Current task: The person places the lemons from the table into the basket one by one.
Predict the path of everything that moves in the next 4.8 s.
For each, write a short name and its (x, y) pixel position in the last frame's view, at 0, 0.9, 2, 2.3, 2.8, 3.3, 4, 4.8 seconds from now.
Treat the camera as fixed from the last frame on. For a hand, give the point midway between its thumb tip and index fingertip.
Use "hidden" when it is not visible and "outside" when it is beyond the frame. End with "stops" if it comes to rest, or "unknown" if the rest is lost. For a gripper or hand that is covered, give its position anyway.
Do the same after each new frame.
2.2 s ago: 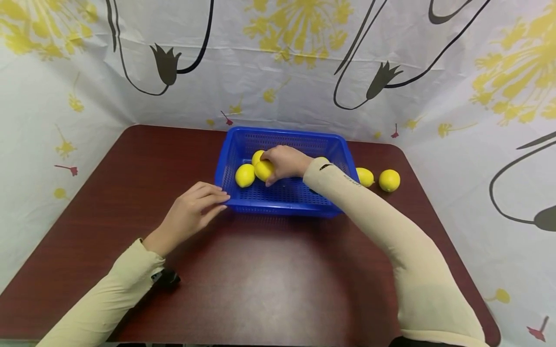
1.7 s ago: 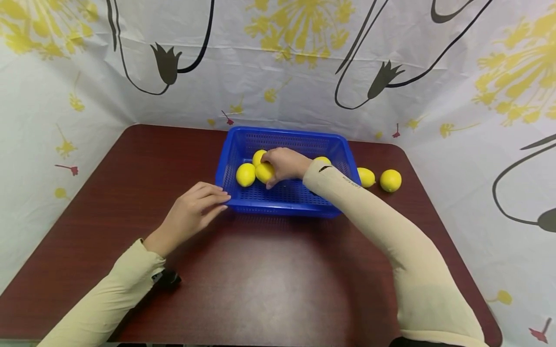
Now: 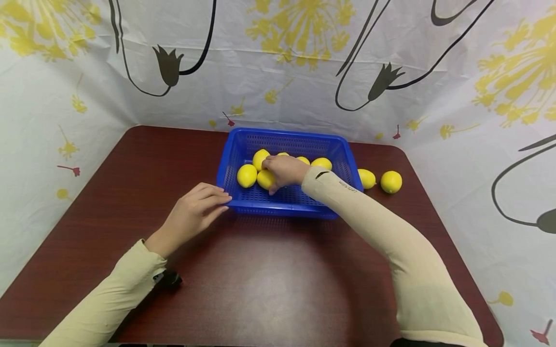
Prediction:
right hand: (271, 182) (274, 170) (291, 155) (305, 154) (327, 152) (352, 150) (377, 148) (382, 158)

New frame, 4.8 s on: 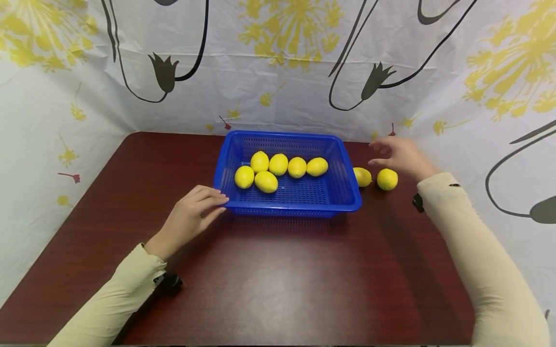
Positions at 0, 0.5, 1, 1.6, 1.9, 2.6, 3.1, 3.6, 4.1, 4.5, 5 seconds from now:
yellow lemon: (361, 177) (361, 177) (362, 176) (361, 178) (361, 178) (361, 180) (362, 180) (366, 174) (371, 162) (376, 151) (379, 143)
right hand: (375, 156) (369, 165) (362, 173) (359, 176) (359, 177) (359, 179) (361, 180) (367, 175) (371, 164) (375, 154) (376, 147)

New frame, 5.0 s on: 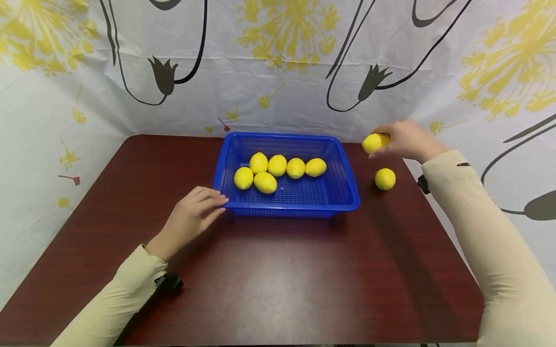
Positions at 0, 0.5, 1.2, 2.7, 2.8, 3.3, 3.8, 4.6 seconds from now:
yellow lemon: (375, 144) (366, 149) (339, 154) (292, 167) (291, 168) (287, 172) (285, 176) (284, 181)
right hand: (373, 147) (364, 152) (340, 158) (293, 171) (291, 171) (288, 174) (287, 179) (286, 185)

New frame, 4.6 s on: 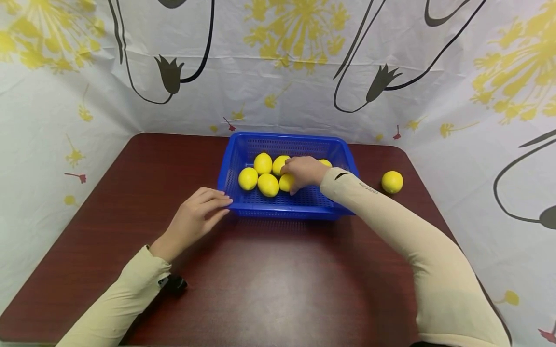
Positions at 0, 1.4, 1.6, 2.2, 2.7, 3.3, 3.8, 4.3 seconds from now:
right hand: (291, 186) (292, 183) (293, 179) (301, 167) (311, 163) (333, 159) (348, 160) (363, 160)

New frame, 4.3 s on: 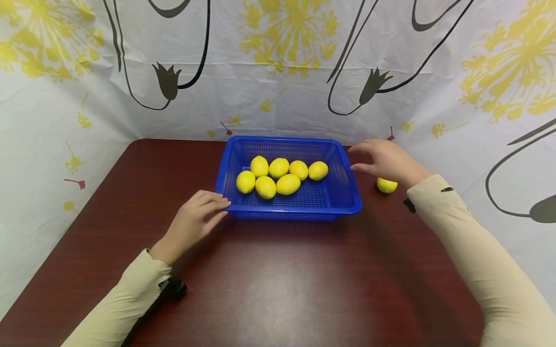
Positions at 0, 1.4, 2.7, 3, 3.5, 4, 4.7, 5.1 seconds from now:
right hand: (356, 161) (383, 175) (393, 173) (393, 176) (389, 181) (384, 182) (380, 183) (379, 183)

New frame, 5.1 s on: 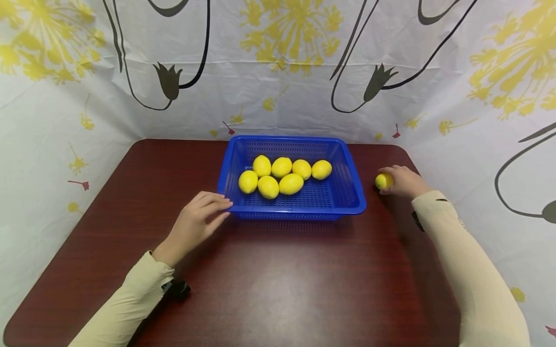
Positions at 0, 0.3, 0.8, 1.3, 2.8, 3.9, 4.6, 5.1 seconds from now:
yellow lemon with greenish tip: (385, 181) (385, 182) (387, 178) (389, 173) (367, 155) (330, 153) (321, 160) (317, 165)
right hand: (385, 182) (385, 182) (388, 180) (389, 177) (367, 160) (330, 157) (321, 165) (316, 170)

